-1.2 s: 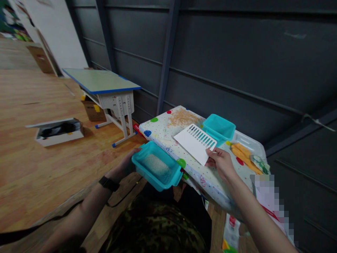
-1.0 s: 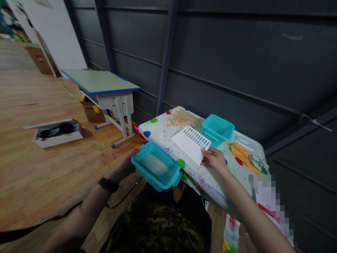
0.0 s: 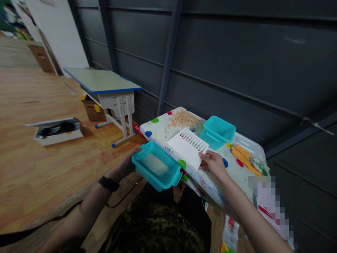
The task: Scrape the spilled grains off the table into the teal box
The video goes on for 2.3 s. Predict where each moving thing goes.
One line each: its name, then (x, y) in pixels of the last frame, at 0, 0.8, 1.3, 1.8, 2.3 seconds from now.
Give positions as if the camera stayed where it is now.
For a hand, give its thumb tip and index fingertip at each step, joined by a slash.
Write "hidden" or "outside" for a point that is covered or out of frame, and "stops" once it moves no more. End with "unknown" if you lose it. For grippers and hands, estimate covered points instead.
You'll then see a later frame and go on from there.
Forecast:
white slotted plastic scraper: (188, 147) (183, 141) (184, 140) (179, 142) (179, 146)
right hand: (196, 153)/(198, 154) (189, 145)/(193, 147) (191, 146)/(194, 149) (187, 147)/(190, 150) (193, 149)/(194, 154)

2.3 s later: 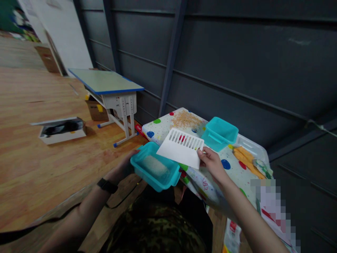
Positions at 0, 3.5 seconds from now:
white slotted plastic scraper: (181, 148) (272, 237)
teal box with soybeans: (221, 134) (279, 172)
right hand: (195, 150)/(196, 155) (297, 219)/(284, 209)

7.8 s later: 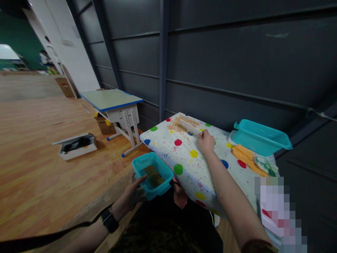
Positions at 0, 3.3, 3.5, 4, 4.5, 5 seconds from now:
white slotted plastic scraper: (191, 129) (194, 132) (200, 142) (196, 144) (190, 144) (194, 142)
teal box with soybeans: (153, 175) (159, 177) stops
left hand: (149, 176)/(144, 170) (152, 182)/(158, 182) (151, 184)/(154, 179) stops
right hand: (201, 135)/(200, 134) (207, 142)/(206, 142) (211, 152)/(210, 152) (207, 154)/(206, 151) (204, 153)/(200, 151) (206, 152)/(203, 150)

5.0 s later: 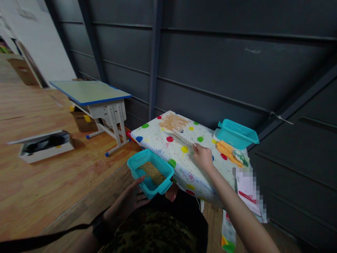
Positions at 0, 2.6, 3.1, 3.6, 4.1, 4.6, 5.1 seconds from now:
white slotted plastic scraper: (184, 139) (181, 140) (188, 136) (196, 131) (187, 132) (189, 125) (180, 129)
right hand: (195, 148)/(192, 146) (189, 149)/(193, 156) (194, 143)/(194, 141) (201, 137)/(201, 134) (192, 138)/(193, 136) (194, 132)/(194, 130) (189, 135)/(187, 135)

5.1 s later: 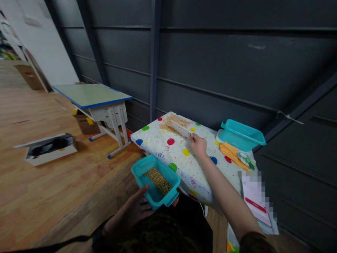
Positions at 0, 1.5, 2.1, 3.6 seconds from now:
white slotted plastic scraper: (181, 131) (179, 140) (179, 138) (185, 170)
left hand: (147, 189)/(148, 185) (145, 185)/(150, 183) (146, 185)/(147, 182) (152, 183)/(154, 186)
right hand: (191, 137)/(189, 136) (190, 150)/(188, 149) (189, 145)/(187, 144) (199, 180)/(196, 180)

